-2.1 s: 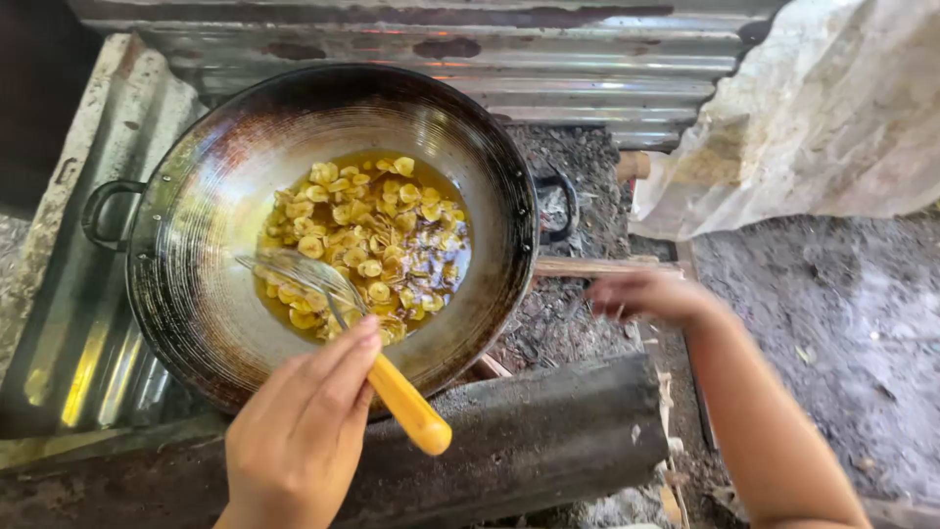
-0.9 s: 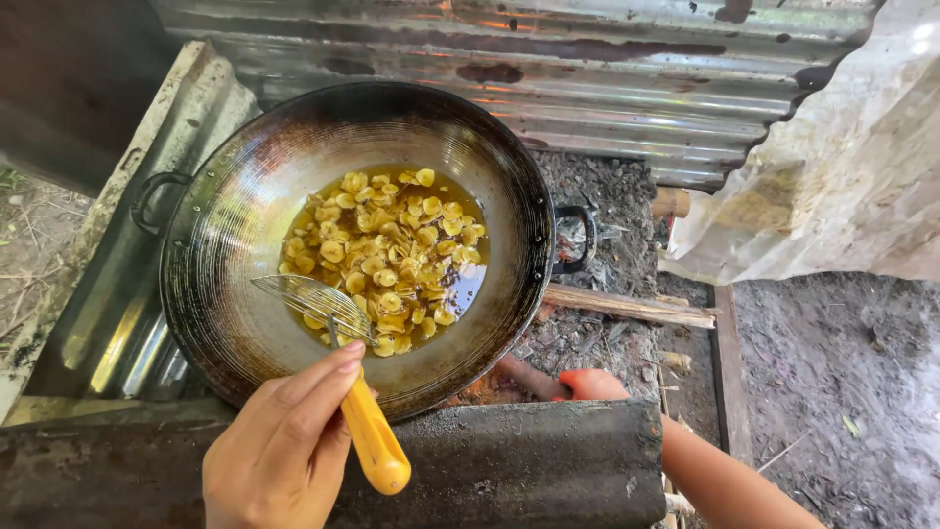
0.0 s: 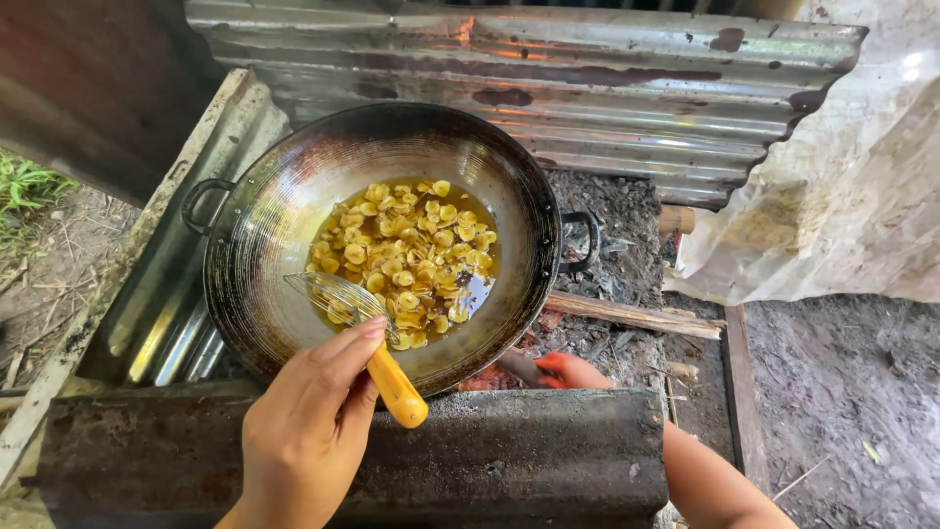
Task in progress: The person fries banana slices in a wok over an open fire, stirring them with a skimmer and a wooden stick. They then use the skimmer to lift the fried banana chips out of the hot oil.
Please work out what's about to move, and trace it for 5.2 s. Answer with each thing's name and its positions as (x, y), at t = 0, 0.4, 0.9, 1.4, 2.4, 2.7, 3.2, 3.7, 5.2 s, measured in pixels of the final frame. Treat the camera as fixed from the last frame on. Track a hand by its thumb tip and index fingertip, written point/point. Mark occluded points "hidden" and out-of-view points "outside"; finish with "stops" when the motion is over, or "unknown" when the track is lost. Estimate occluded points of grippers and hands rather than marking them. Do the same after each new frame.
wire skimmer with yellow handle: (363, 332) (357, 331) (360, 329) (371, 315) (343, 343) (353, 352) (454, 273) (421, 246) (360, 327)
long split firewood stick: (629, 314) (629, 314) (622, 324) (631, 314) (537, 348) stops
left hand: (380, 369)/(372, 327) (369, 366)/(364, 328) (363, 370)/(368, 327) (374, 356)/(376, 311) (388, 386)/(390, 346) (402, 416)/(416, 379) (163, 494)/(108, 457) outside outside
right hand: (540, 384)/(531, 363) (533, 343)/(537, 330) (597, 332)/(596, 316) (633, 328)/(628, 305) (704, 263)/(704, 255) (539, 382)/(527, 316) (498, 326)/(501, 304) (469, 286)/(468, 256) (425, 421)/(399, 356)

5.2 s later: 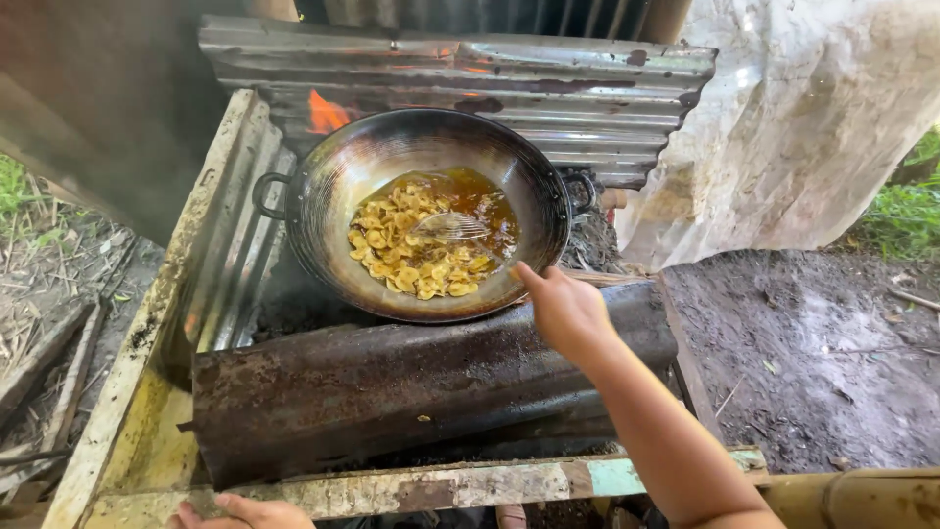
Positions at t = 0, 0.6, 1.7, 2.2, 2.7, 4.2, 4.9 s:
wire skimmer with yellow handle: (495, 253) (555, 220) (520, 270) (473, 298) (448, 287) (524, 247) (521, 176)
left hand: (213, 490)/(180, 503) (222, 480)/(187, 491) (226, 481)/(187, 493) (224, 484)/(186, 496) (225, 483)/(184, 495) (225, 474)/(184, 489) (234, 475)/(191, 493)
right hand: (552, 307)/(525, 269) (581, 246)/(573, 234) (580, 296)/(545, 271) (531, 329)/(515, 301) (494, 314)/(485, 290) (580, 268)/(549, 251) (549, 196)/(542, 180)

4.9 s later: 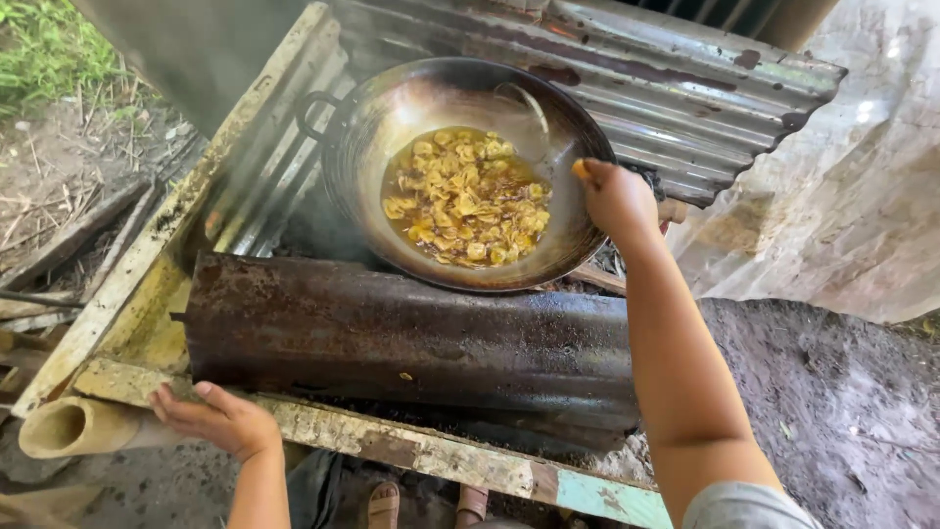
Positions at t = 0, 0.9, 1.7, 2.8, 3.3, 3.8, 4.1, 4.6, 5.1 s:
wire skimmer with yellow handle: (561, 156) (535, 257) (538, 210) (580, 172) (518, 205) (564, 236) (553, 250) (550, 213) (510, 181)
right hand: (585, 185)/(583, 166) (583, 302)/(565, 270) (564, 236)/(568, 224) (616, 190)/(612, 171) (567, 236)/(527, 211) (606, 283)/(587, 255) (604, 285)/(581, 264) (583, 232)/(582, 215) (535, 198)/(530, 186)

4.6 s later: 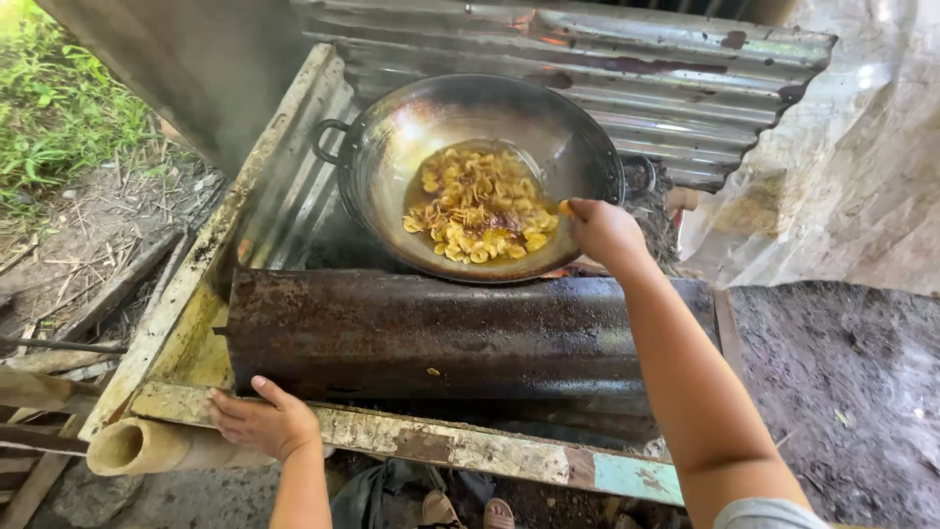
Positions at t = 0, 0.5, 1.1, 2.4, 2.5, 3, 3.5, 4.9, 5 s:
wire skimmer with yellow handle: (546, 197) (506, 174) (553, 224) (539, 157) (508, 180) (525, 228) (521, 237) (527, 171) (523, 178)
left hand: (256, 376)/(211, 391) (253, 374)/(207, 391) (254, 377)/(207, 393) (253, 379)/(205, 395) (253, 378)/(204, 394) (248, 382)/(203, 396) (241, 385)/(202, 396) (237, 426)/(226, 455) (235, 423)/(221, 452)
right hand: (580, 211)/(578, 195) (531, 185)/(525, 176) (609, 255)/(582, 237) (553, 174)/(556, 166) (527, 192)/(526, 181) (574, 259)/(549, 232) (573, 273)/(554, 248) (548, 184)/(546, 174) (552, 193)/(549, 182)

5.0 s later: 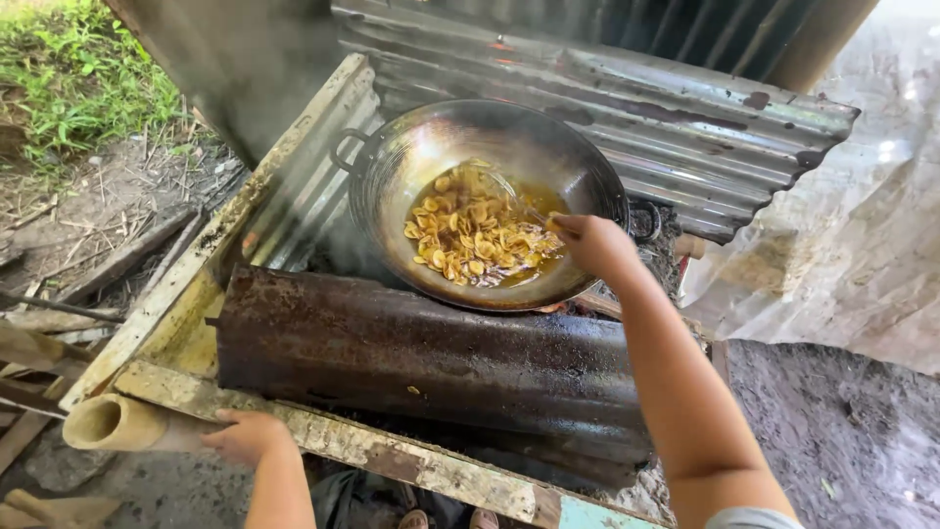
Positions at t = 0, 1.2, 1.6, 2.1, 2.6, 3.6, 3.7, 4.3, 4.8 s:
wire skimmer with yellow handle: (532, 212) (598, 188) (545, 181) (465, 216) (558, 259) (554, 284) (553, 258) (503, 246) (575, 212)
right hand: (559, 230)/(557, 218) (620, 218)/(619, 204) (586, 204)/(579, 190) (502, 231)/(481, 220) (623, 280)/(587, 260) (612, 307)/(593, 289) (606, 284)/(588, 268) (545, 281)/(539, 255) (582, 238)/(590, 228)

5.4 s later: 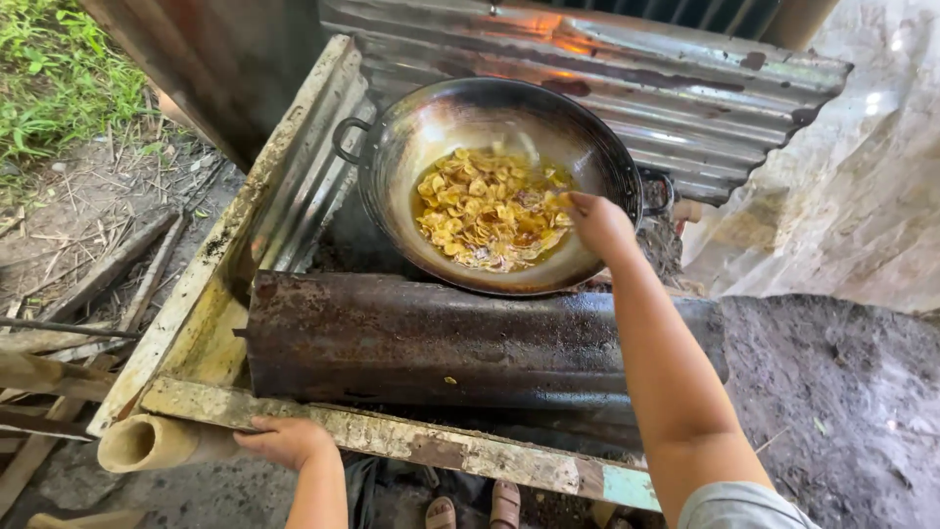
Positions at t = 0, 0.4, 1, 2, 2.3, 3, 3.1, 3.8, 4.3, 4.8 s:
wire skimmer with yellow handle: (549, 188) (613, 193) (542, 191) (565, 249) (589, 251) (583, 196) (573, 181) (566, 235) (533, 263) (622, 200)
left hand: (254, 418)/(234, 433) (253, 420)/(235, 436) (250, 422)/(233, 436) (763, 514)/(702, 394) outside/(778, 416) outside/(527, 488) (520, 468)/(350, 397) (246, 404)/(188, 423) stops
right hand: (575, 206)/(577, 192) (624, 216)/(625, 205) (568, 209)/(570, 200) (618, 295)/(605, 270) (630, 288)/(627, 260) (589, 211)/(594, 204) (578, 222)/(590, 215) (614, 266)/(597, 245) (583, 305)/(568, 278) (637, 235)/(637, 222)

